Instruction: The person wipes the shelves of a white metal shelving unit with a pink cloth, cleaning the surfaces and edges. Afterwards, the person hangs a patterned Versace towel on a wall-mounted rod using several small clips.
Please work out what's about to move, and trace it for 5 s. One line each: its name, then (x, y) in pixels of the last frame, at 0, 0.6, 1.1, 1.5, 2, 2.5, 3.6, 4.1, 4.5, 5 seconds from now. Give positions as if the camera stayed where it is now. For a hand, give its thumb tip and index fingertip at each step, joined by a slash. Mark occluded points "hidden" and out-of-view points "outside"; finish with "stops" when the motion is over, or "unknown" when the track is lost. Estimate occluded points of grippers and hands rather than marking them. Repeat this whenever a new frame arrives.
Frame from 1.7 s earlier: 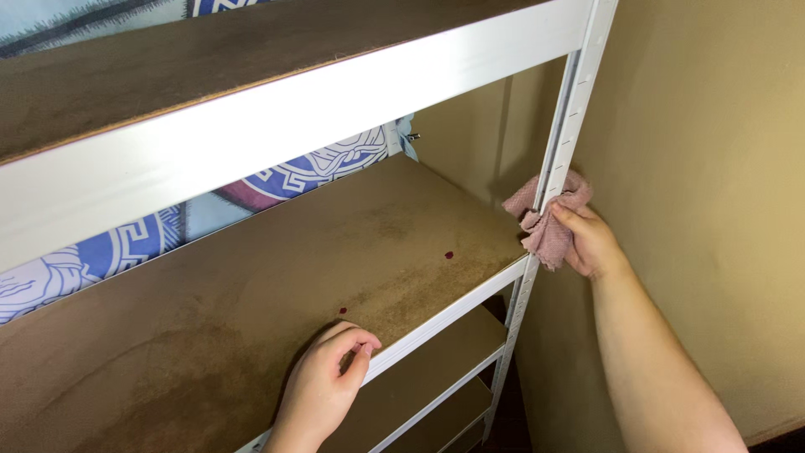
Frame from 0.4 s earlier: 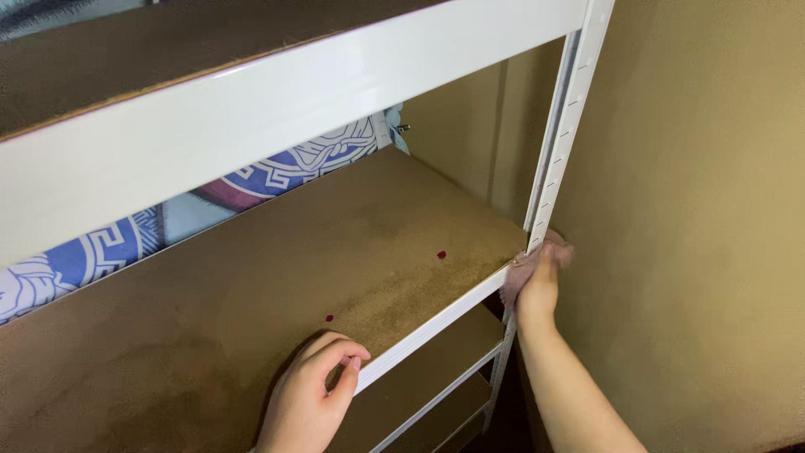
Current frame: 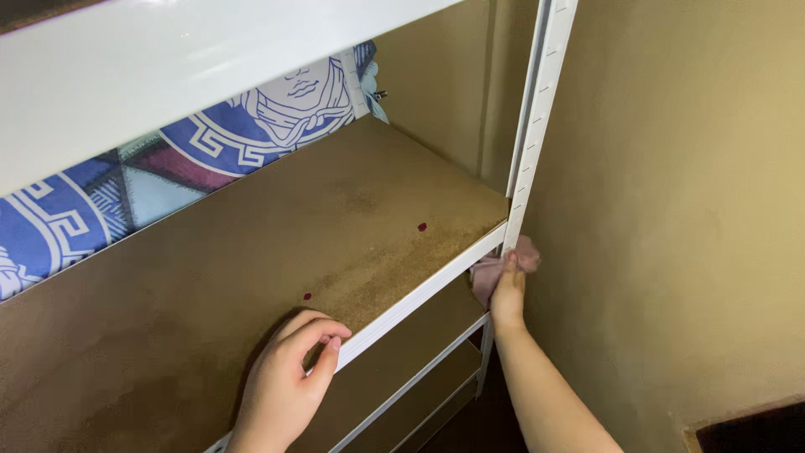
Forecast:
pink cloth: (501, 266) (494, 299) outside (472, 269) outside outside outside outside outside outside
left hand: (336, 344)/(342, 337) (339, 346)/(346, 340) (335, 348)/(342, 339) outside outside outside outside outside outside outside
right hand: (513, 250)/(488, 254) (506, 275)/(492, 266) (404, 411)/(393, 403) (462, 282)/(461, 281) outside outside outside outside outside outside

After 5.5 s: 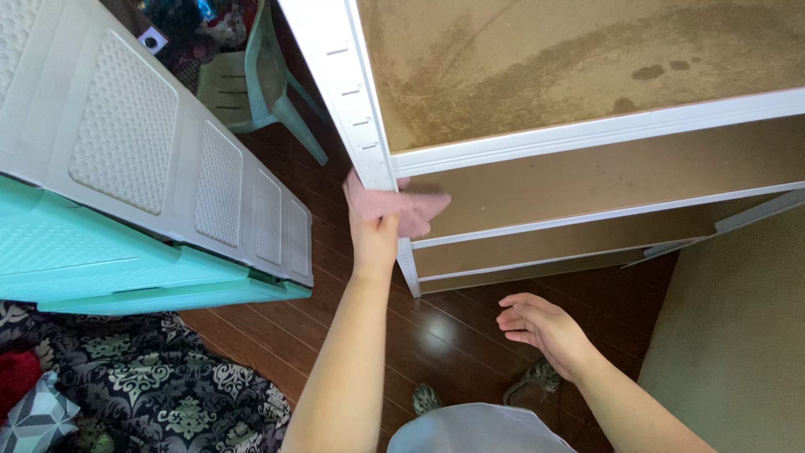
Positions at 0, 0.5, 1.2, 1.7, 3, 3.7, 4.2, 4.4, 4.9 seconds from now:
pink cloth: (395, 206) (396, 201) (400, 250) (482, 270) (444, 231) (481, 235) (469, 222) (602, 202) (419, 248)
left hand: (398, 194)/(379, 171) (391, 195)/(369, 147) (415, 244)/(402, 211) (396, 278)/(380, 263) (377, 206)/(374, 197) (394, 251)/(385, 235) (380, 239)/(377, 225) (384, 242)/(383, 229) (385, 235)/(378, 225)
right hand: (520, 306)/(503, 305) (507, 300)/(493, 299) (529, 329)/(515, 329) (483, 244)/(460, 249) (460, 219)/(446, 208) (463, 256)/(469, 245) (461, 251)/(465, 224) (595, 218)/(605, 210) (427, 262)/(419, 252)

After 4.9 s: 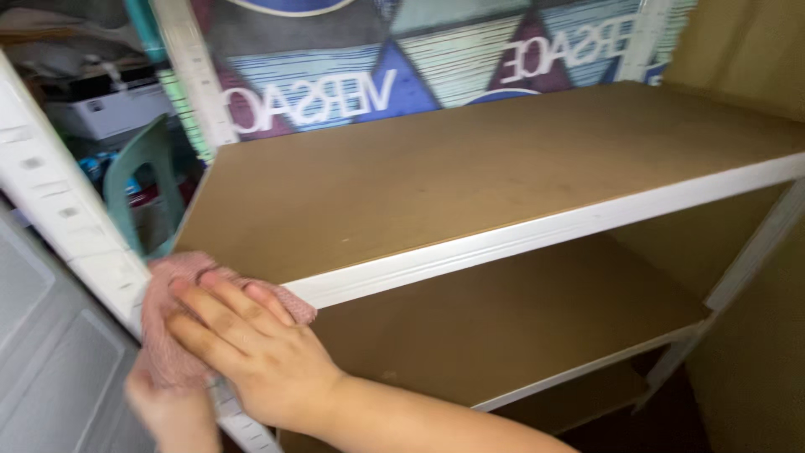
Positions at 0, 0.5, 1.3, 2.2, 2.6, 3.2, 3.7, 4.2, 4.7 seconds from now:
pink cloth: (189, 308) (738, 181) (674, 194) (780, 265) outside (744, 298) (664, 315) (609, 423) (544, 386)
left hand: (189, 342)/(189, 332) (551, 264)/(561, 233) (637, 193)/(634, 189) (647, 192)/(636, 189) (649, 191)/(642, 191) (632, 206)/(639, 202) (451, 397)/(462, 384) (423, 408)/(417, 385) (425, 415)/(420, 394)
right hand: (221, 351)/(186, 315) (746, 171)/(746, 140) (675, 220)/(703, 181) (776, 265)/outside outside (749, 308)/(767, 294) (666, 345)/(657, 328) (640, 400)/(623, 390) (554, 398)/(563, 377)

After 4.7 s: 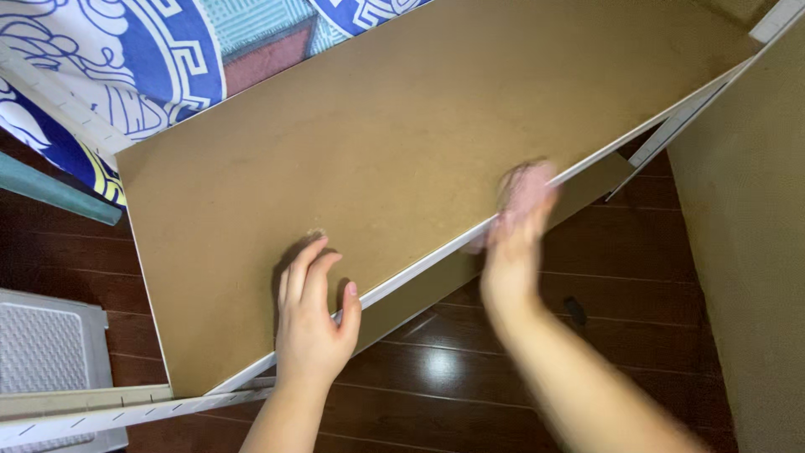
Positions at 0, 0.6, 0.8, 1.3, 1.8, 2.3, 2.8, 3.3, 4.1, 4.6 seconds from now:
pink cloth: (521, 198) (453, 246) (569, 169) (387, 306) (482, 264) (261, 415) outside (59, 415) (207, 410) outside
left hand: (349, 285)/(335, 257) (346, 293)/(336, 268) (331, 299)/(326, 276) (326, 332)/(332, 314) outside (35, 392)/(96, 374) (62, 378)/(113, 338) (77, 372)/(116, 321) (30, 402)/(77, 350) (39, 387)/(63, 335)
right hand: (538, 211)/(547, 179) (462, 240)/(498, 200) (601, 171)/(573, 143) (377, 302)/(360, 296) (486, 246)/(484, 227) (271, 396)/(274, 373) outside outside (189, 431)/(198, 390) outside

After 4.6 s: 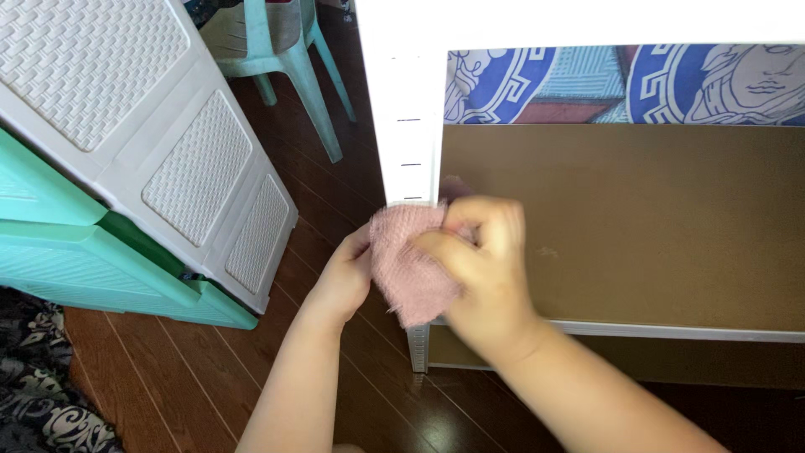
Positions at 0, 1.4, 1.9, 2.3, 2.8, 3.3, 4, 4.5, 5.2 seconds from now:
pink cloth: (413, 260) (408, 346) (430, 289) (419, 294) (407, 267) (409, 265) (413, 213) (352, 267) (423, 258)
left hand: (391, 238)/(404, 217) (375, 279)/(391, 276) (407, 260)/(419, 255) (415, 283)/(411, 284) (406, 257)/(382, 219) (409, 243)/(396, 206) (418, 195)/(365, 153) (330, 260)/(341, 251) (413, 213)/(374, 147)
right hand: (423, 281)/(427, 247) (556, 304)/(528, 299) (534, 327)/(516, 328) (543, 336)/(524, 336) (546, 338)/(529, 338) (515, 337)/(499, 338) (499, 312)/(483, 311) (511, 299)/(494, 299) (507, 284)/(488, 284)

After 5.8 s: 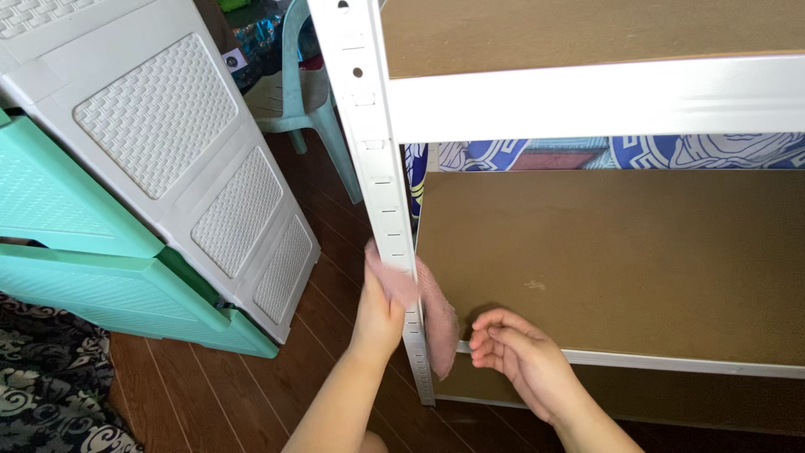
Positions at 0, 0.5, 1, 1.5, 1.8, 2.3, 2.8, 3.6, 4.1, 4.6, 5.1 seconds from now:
pink cloth: (418, 299) (455, 393) (619, 389) (468, 374) (661, 394) outside outside (786, 402) outside outside (466, 451)
left hand: (407, 277)/(378, 236) (450, 394)/(457, 372) (421, 357)/(400, 334) (417, 355)/(396, 341) (515, 404)/(500, 398) (736, 345)/(757, 333) (766, 343)/(771, 328) outside (421, 445)/(409, 433) (430, 413)/(423, 392) (432, 416)/(421, 397)
right hand: (494, 329)/(479, 329) (476, 364)/(456, 369) (634, 384)/(625, 358) (484, 350)/(482, 332) (701, 369)/(668, 346) outside outside (801, 397)/(802, 388) outside outside (497, 448)/(485, 437)

